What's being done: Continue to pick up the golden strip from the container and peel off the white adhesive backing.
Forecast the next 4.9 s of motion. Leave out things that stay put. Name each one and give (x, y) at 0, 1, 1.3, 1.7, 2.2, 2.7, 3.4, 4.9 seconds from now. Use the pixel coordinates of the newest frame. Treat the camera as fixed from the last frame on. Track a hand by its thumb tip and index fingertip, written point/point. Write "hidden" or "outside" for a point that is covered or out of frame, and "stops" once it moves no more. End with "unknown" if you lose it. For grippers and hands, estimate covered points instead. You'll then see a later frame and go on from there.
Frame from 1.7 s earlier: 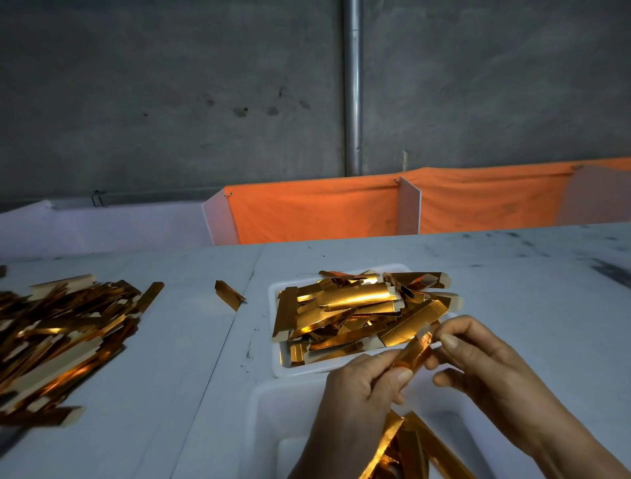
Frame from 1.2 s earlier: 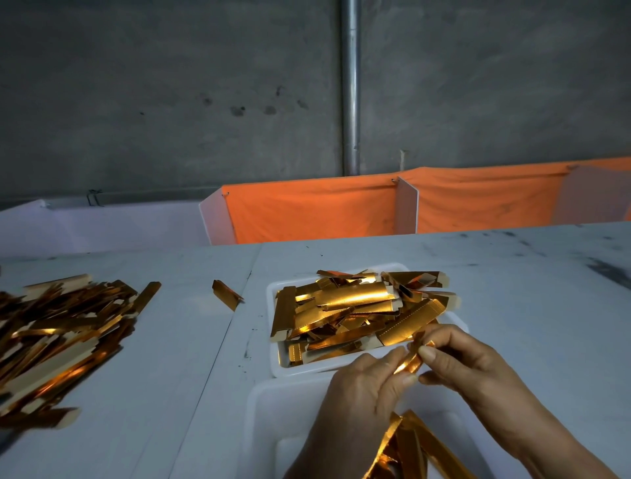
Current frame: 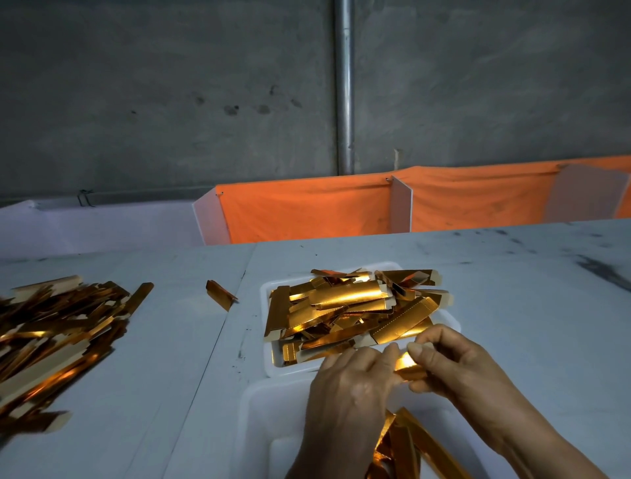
golden strip: (406, 365) (409, 359) (406, 356) (402, 352) (402, 356) (404, 365) (401, 364) (392, 378)
left hand: (407, 410)/(405, 366) (416, 368)/(410, 318) (403, 357)/(400, 316) (393, 354)/(391, 313) (397, 358)/(397, 313) (401, 368)/(405, 320) (396, 363)/(401, 316) (399, 378)/(416, 363)
right hand: (412, 348)/(408, 356) (432, 343)/(414, 340) (430, 349)/(421, 340) (428, 347)/(420, 343) (429, 349)/(412, 344) (414, 360)/(416, 363) (416, 357)/(407, 355) (412, 371)/(403, 364)

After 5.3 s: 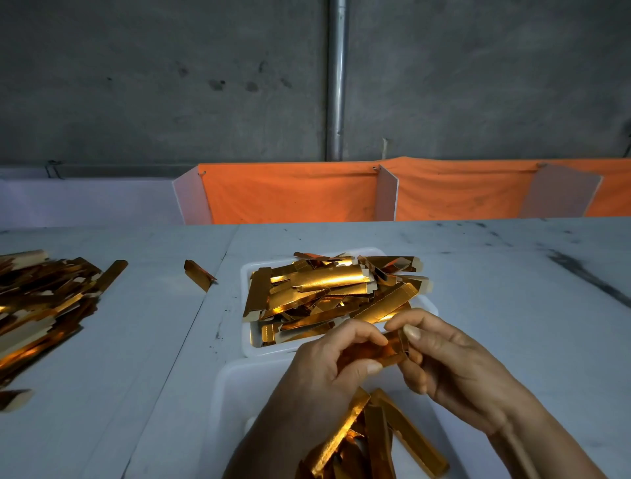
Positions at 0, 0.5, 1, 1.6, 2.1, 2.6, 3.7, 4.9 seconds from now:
golden strip: (377, 351) (378, 349) (372, 347) (352, 351) (379, 346) (367, 347) (367, 359) (360, 368)
left hand: (385, 361)/(398, 337) (379, 354)/(392, 342) (379, 351)/(384, 332) (363, 335)/(344, 317) (385, 340)/(391, 316) (381, 346)/(372, 302) (391, 354)/(376, 313) (385, 374)/(380, 333)
right hand: (406, 337)/(381, 330) (392, 328)/(388, 338) (396, 317)/(368, 360) (349, 402)/(358, 375) (394, 324)/(385, 339) (375, 346)/(369, 343) (377, 344)/(378, 357) (383, 367)/(378, 370)

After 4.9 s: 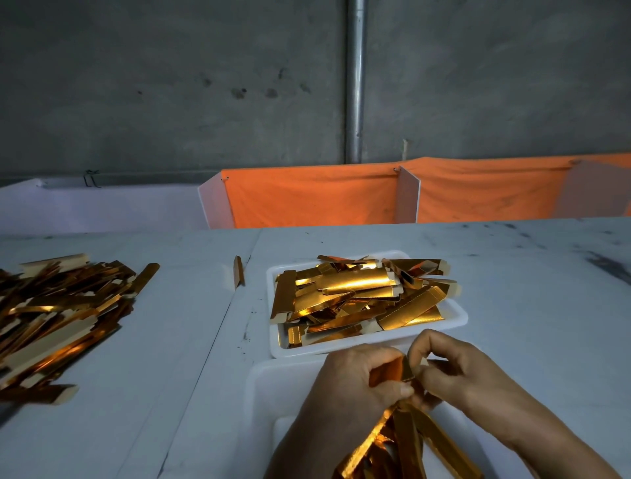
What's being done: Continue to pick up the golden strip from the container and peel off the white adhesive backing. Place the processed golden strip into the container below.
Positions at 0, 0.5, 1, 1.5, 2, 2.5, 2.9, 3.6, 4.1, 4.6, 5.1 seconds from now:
golden strip: (389, 371) (391, 370) (390, 367) (390, 371) (389, 371) (388, 372) (416, 368) outside stops
shallow white tray of golden strips: (362, 304) (362, 304) (362, 304) (362, 304) (362, 304) (362, 304) (362, 304) (362, 304) (362, 304) (366, 304) (385, 329)
left hand: (417, 379)/(409, 337) (415, 377)/(408, 333) (416, 374)/(411, 332) (416, 380)/(408, 334) (413, 381)/(405, 343) (409, 378)/(411, 349) (425, 383)/(429, 350) (399, 367)/(400, 368) (400, 359)/(407, 343) (337, 363)/(340, 317) (343, 382)/(353, 347)
right hand: (414, 372)/(409, 375) (409, 365)/(413, 365) (419, 357)/(398, 349) (410, 374)/(403, 363) (409, 366)/(401, 360) (407, 359)/(398, 362) (437, 362)/(418, 353) (428, 332)/(423, 341) (405, 305)/(409, 295) (409, 310)/(407, 297) (431, 333)/(426, 318)

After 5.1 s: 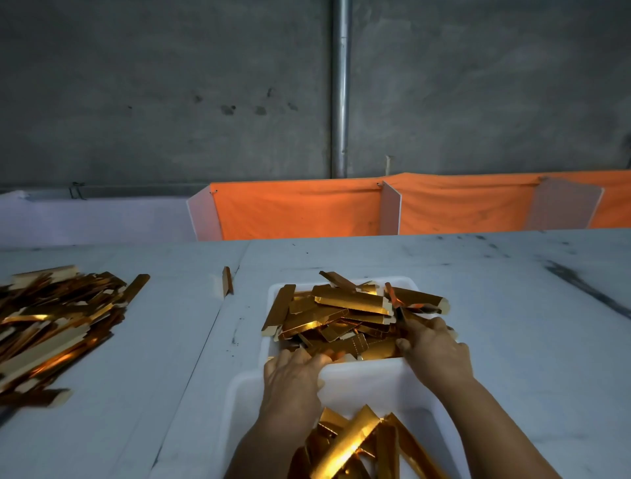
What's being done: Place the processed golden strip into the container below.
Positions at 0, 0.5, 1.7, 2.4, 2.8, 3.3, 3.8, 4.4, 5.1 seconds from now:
golden strip: hidden (393, 362) (366, 384) (373, 401) (374, 398) (358, 393) (362, 394) (355, 396) (359, 402)
shallow white tray of golden strips: (355, 325) (360, 341) stops
left hand: (322, 377)/(332, 345) (321, 392)/(329, 360) (379, 398)/(363, 347) (376, 394)/(364, 342) (390, 413)/(369, 344) (382, 447)/(363, 384) (388, 454)/(370, 386) (390, 410)/(363, 344) (360, 395)/(366, 375)
right hand: (399, 332)/(396, 319) (421, 339)/(421, 324) (389, 353)/(377, 372) (385, 367)/(375, 390) (388, 374)/(383, 361) (365, 390)/(371, 387) (367, 398)/(375, 404) (366, 390)/(359, 401) (364, 392)/(363, 400)

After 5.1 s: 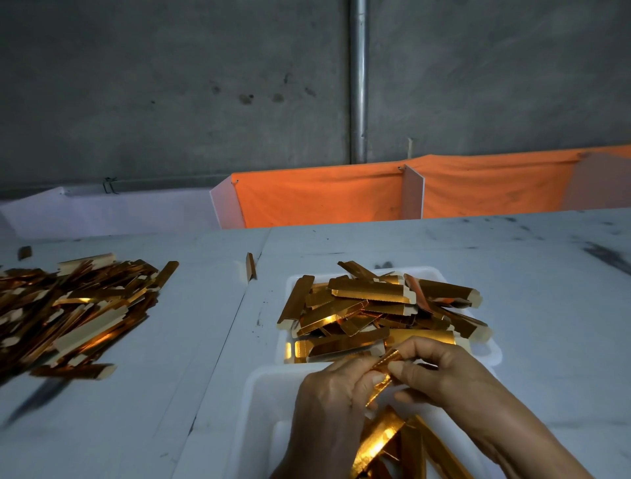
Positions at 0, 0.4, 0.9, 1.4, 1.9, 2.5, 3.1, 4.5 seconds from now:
golden strip: (382, 376) (386, 385) (384, 371) (378, 371) (377, 377) (373, 381) (379, 390) (371, 384)
left hand: (382, 371)/(388, 352) (394, 379)/(388, 339) (395, 371)/(384, 329) (393, 382)/(393, 350) (400, 392)/(400, 354) (399, 393)/(400, 358) (400, 398)/(401, 367) (390, 400)/(389, 364)
right hand: (387, 368)/(386, 376) (396, 364)/(398, 368) (410, 349)/(402, 351) (405, 369)/(401, 356) (408, 371)/(404, 370) (402, 375)/(389, 366) (399, 382)/(396, 377) (395, 370)/(384, 372)

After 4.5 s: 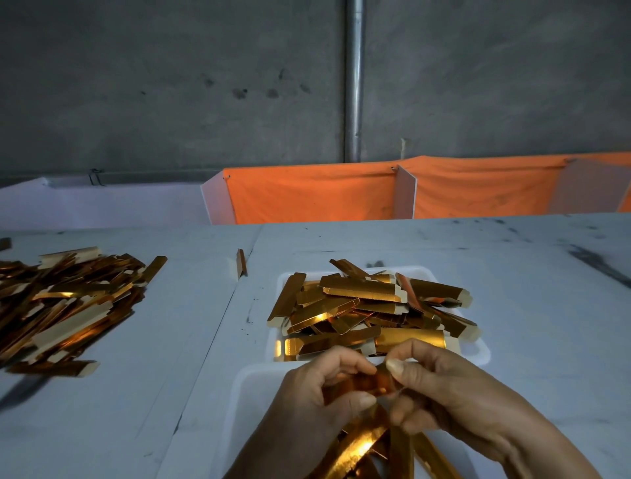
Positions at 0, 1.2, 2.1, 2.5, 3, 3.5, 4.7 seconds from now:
golden strip: (362, 383) (367, 417) (364, 378) (369, 392) stops
left hand: (381, 399)/(380, 363) (376, 386)/(376, 368) (386, 389)/(369, 342) (396, 399)/(386, 346) (396, 405)/(396, 370) (394, 403)/(379, 366) (393, 405)/(377, 372)
right hand: (386, 369)/(375, 371) (385, 351)/(384, 363) (390, 371)/(376, 366) (386, 390)/(385, 384) (380, 383)/(375, 373) (389, 386)/(382, 378) (383, 382)/(378, 380)

